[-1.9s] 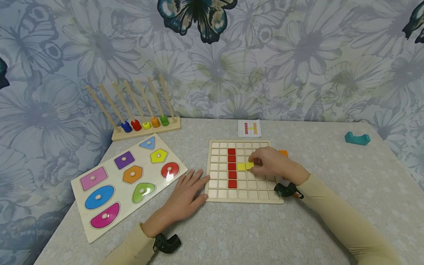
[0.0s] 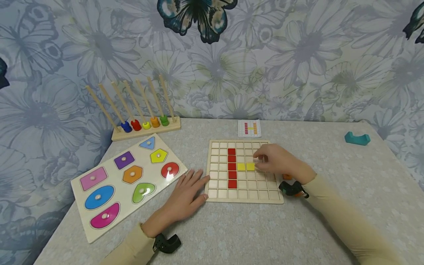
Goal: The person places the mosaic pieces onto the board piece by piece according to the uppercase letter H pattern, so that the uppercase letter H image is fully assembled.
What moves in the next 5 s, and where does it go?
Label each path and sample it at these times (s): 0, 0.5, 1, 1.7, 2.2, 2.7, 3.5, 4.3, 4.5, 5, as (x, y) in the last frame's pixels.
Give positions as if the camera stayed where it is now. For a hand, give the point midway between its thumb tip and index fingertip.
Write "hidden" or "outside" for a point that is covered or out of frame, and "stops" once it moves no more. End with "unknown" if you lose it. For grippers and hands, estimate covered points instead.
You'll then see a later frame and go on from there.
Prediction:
orange square mosaic tile: hidden (296, 191) (296, 191) (296, 190) (296, 190) (296, 190) (299, 184) (287, 161) (283, 158) (273, 153)
right hand: (250, 162) (273, 162) (291, 178) (292, 193) (290, 191) (291, 190) (295, 185) (282, 162) (278, 159) (267, 154)

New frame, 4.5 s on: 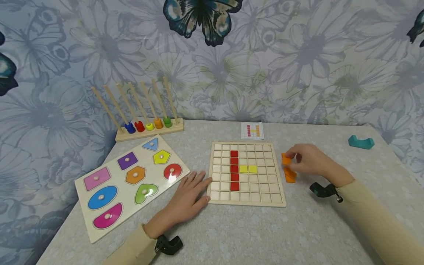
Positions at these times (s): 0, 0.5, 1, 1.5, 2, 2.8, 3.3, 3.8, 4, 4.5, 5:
orange square mosaic tile: (286, 160) (275, 155) (267, 154) (262, 154) stops
right hand: (281, 162) (269, 156) (261, 155) (256, 154) (254, 154) (255, 155) (255, 154) (261, 153) (268, 153) (277, 157) (281, 158)

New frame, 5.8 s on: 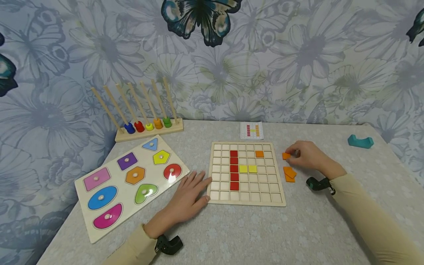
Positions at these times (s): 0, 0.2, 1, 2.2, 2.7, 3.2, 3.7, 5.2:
orange square mosaic tile: (286, 156) (287, 156) (282, 154) (268, 158) (264, 159) (261, 160) stops
right hand: (282, 157) (282, 157) (277, 156) (261, 159) (258, 160) stops

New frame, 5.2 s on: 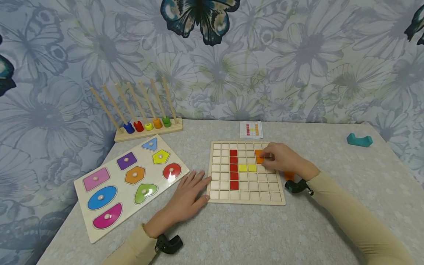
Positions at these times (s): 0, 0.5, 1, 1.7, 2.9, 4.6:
orange square mosaic tile: hidden hidden hidden (290, 172) (291, 172) (273, 166)
right hand: (256, 161) (257, 160) (272, 163) (284, 173) (286, 173) (267, 167)

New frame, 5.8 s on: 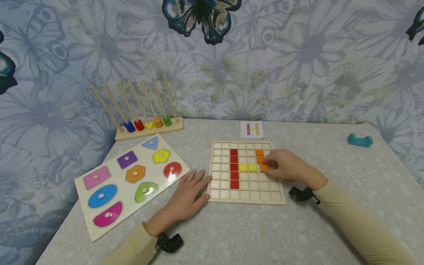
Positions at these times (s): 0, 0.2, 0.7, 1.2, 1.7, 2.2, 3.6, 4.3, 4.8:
right hand: (258, 169) (258, 169) (258, 169) (257, 168) (257, 168) (258, 168) (283, 168) stops

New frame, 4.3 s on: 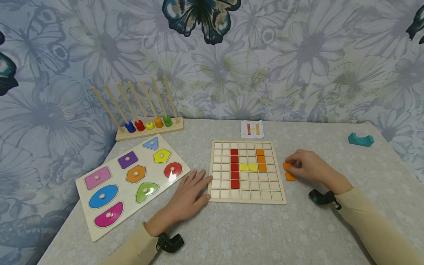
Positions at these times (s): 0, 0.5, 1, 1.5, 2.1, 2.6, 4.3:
orange square mosaic tile: (288, 166) (288, 165) (289, 165) (289, 165) (284, 167) (277, 169) (265, 174)
right hand: (281, 167) (280, 167) (282, 167) (281, 168) (277, 168) (270, 170) (258, 175)

